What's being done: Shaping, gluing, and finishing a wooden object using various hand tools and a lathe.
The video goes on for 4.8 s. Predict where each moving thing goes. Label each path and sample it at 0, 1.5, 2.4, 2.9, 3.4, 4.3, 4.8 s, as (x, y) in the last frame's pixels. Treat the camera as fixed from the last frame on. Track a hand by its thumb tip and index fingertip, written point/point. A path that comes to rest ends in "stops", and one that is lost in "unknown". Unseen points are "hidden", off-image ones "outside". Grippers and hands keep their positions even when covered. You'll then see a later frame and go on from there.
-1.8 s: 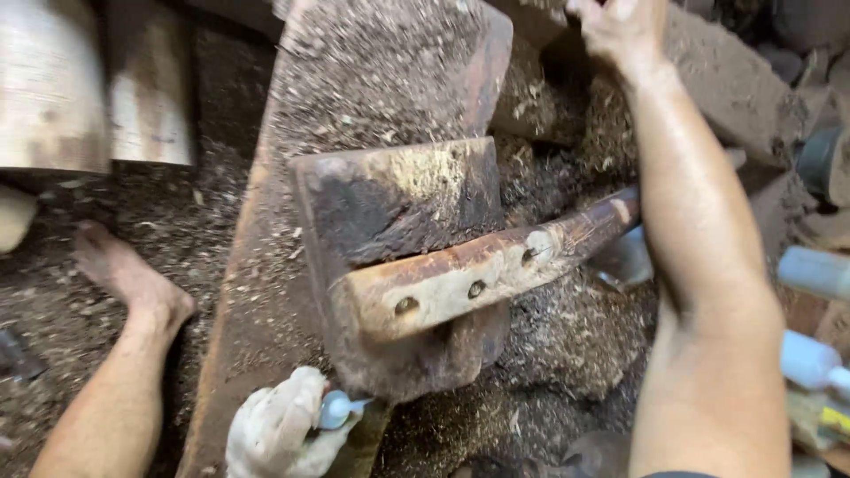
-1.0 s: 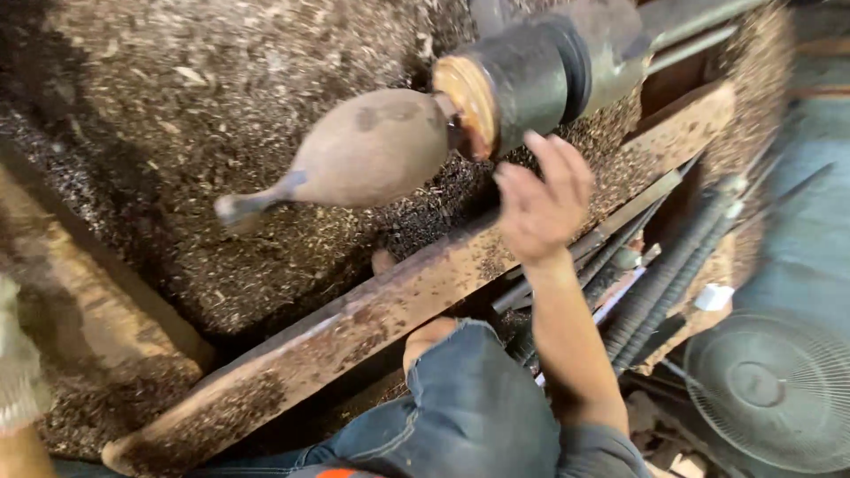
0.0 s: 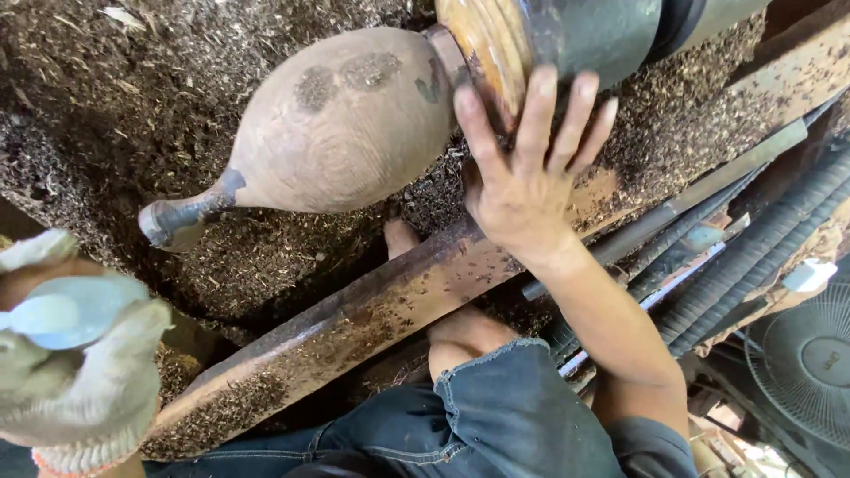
small plastic glue bottle: (77, 312) (386, 206) (338, 242) (385, 205) (411, 233) (405, 217) (388, 205)
cylindrical lathe chuck with wooden face: (551, 40) (542, 79) hidden hidden (519, 81) hidden hidden
left hand: (106, 305)/(9, 267) (429, 208)/(369, 144) (390, 237)/(312, 171) (432, 206)/(378, 146) (454, 229)/(389, 163) (443, 212)/(387, 154) (430, 199)/(358, 126)
right hand: (504, 134)/(464, 86) (535, 213)/(544, 191) unknown

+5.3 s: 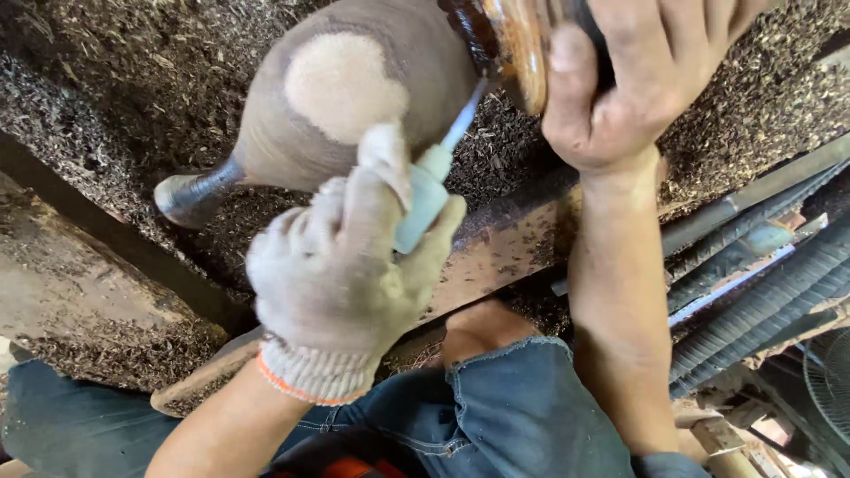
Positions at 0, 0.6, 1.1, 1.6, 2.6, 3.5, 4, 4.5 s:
small plastic glue bottle: (420, 206) (310, 311) (297, 310) (297, 303) (308, 312) (462, 232) (663, 206) hidden
turned wooden vase: hidden (394, 93) (401, 101) (425, 75) (417, 70) (375, 153) (361, 88) (343, 83)
left hand: (460, 202)/(397, 149) (355, 319)/(292, 267) (341, 315)/(270, 262) (341, 308)/(271, 258) (345, 320)/(281, 269) (404, 292)/(349, 263) (295, 188)/(227, 129) (286, 166)/(244, 80)

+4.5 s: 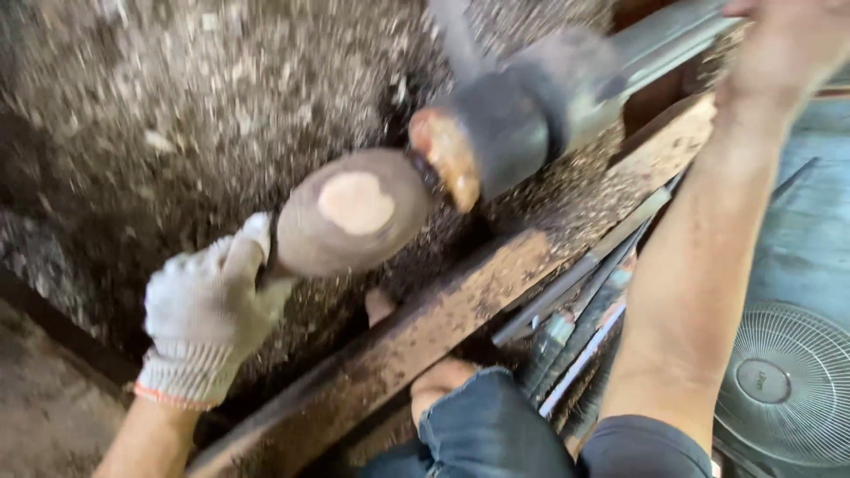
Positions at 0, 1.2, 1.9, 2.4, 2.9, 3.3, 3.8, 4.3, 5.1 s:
long notched wooden tool rest bar: hidden hidden hidden (186, 298) (184, 334) (173, 308) (140, 439) outside (102, 448)
long turning chisel with wrapped wooden handle: hidden hidden (569, 465) (569, 465) (569, 465) (569, 465) (566, 416) (515, 446) outside
turning chisel with dark tape-banded handle: hidden hidden (469, 241) (469, 241) (486, 309) (499, 340) (513, 334) stops

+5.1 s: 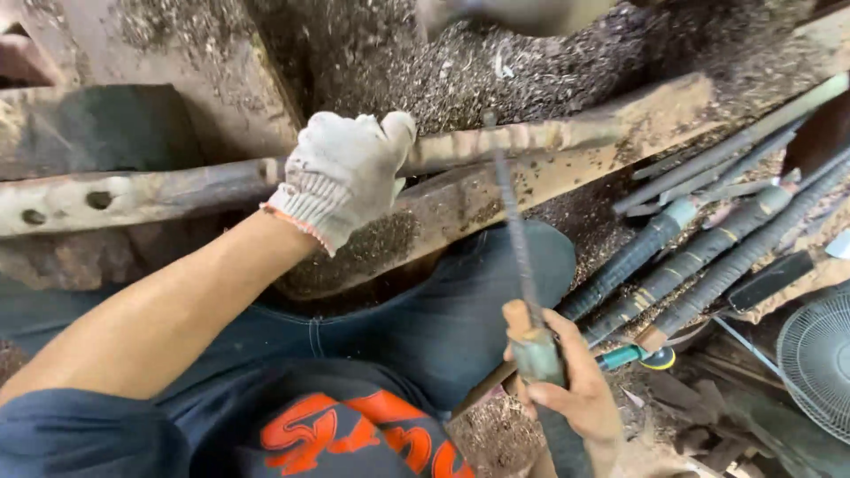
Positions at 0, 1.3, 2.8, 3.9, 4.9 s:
long notched wooden tool rest bar: (286, 175) (326, 137) stops
long turning chisel with wrapped wooden handle: (537, 356) (500, 240) (534, 312) (545, 230) (538, 229)
left hand: (400, 172)/(390, 145) (488, 138)/(483, 131) (421, 48)/(407, 23) (480, 119)/(475, 101) (479, 135)/(473, 122)
right hand: (539, 390)/(541, 309) (505, 351)/(521, 261) (552, 397)/(568, 309) (605, 341)/(592, 241) (595, 340)/(586, 243)

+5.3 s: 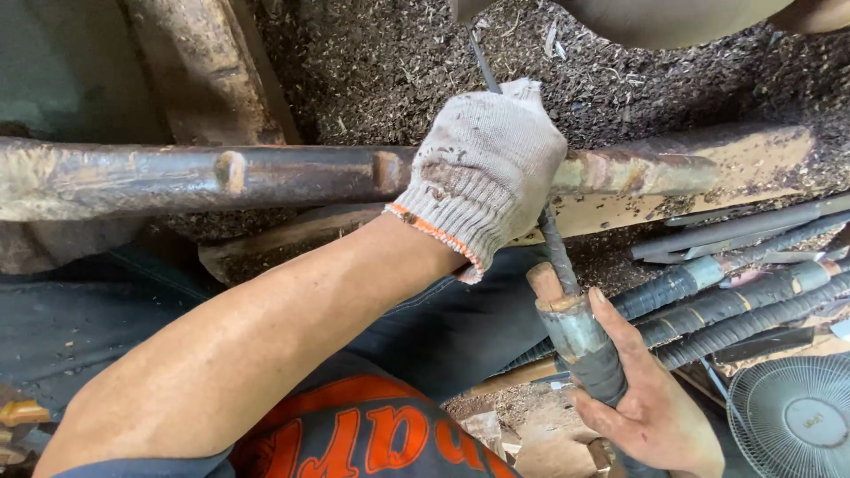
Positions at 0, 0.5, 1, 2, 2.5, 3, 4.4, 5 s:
long turning chisel with wrapped wooden handle: (574, 327) (558, 328) (556, 324) (559, 328) (537, 331) (557, 328) (555, 330) (526, 340)
left hand: (522, 174)/(512, 148) (521, 165)/(516, 141) (519, 156)/(516, 138) (522, 156)/(517, 136) (522, 158)/(519, 128) (520, 154)/(515, 142) (526, 161)/(522, 140) (527, 173)/(523, 131)
right hand: (583, 410)/(599, 312) (558, 397)/(584, 302) (560, 396)/(586, 304) (562, 401)/(585, 300) (532, 398)/(567, 304) (560, 400)/(589, 302) (559, 405)/(586, 310) (517, 410)/(558, 319)

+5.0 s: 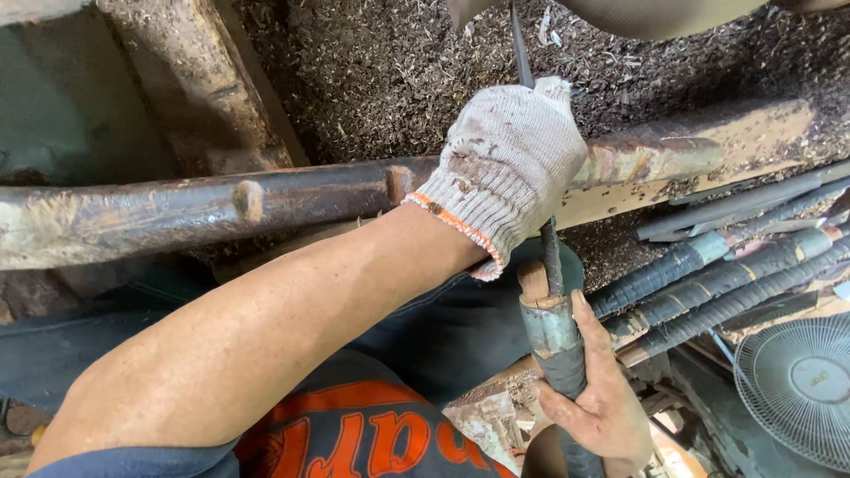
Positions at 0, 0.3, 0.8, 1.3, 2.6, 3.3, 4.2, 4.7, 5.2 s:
long notched wooden tool rest bar: (339, 193) (339, 193) (339, 193) (339, 193) (492, 192) (471, 193) stops
long turning chisel with wrapped wooden handle: (550, 324) (535, 332) (501, 341) (454, 396) (432, 378) (415, 359) (416, 356) stops
left hand: (544, 160)/(538, 117) (553, 148)/(542, 123) (576, 162)/(540, 138) outside (425, 179)/(484, 142) (427, 196)/(444, 172) (422, 202)/(450, 178) (417, 203)/(452, 178) (422, 199)/(475, 183)
right hand: (543, 392)/(579, 302) (517, 397)/(563, 306) (479, 414)/(534, 315) (443, 464)/(487, 366) outside/(420, 391) (366, 451)/(436, 360) (368, 444)/(435, 352) (372, 443)/(436, 348) (377, 450)/(440, 346)

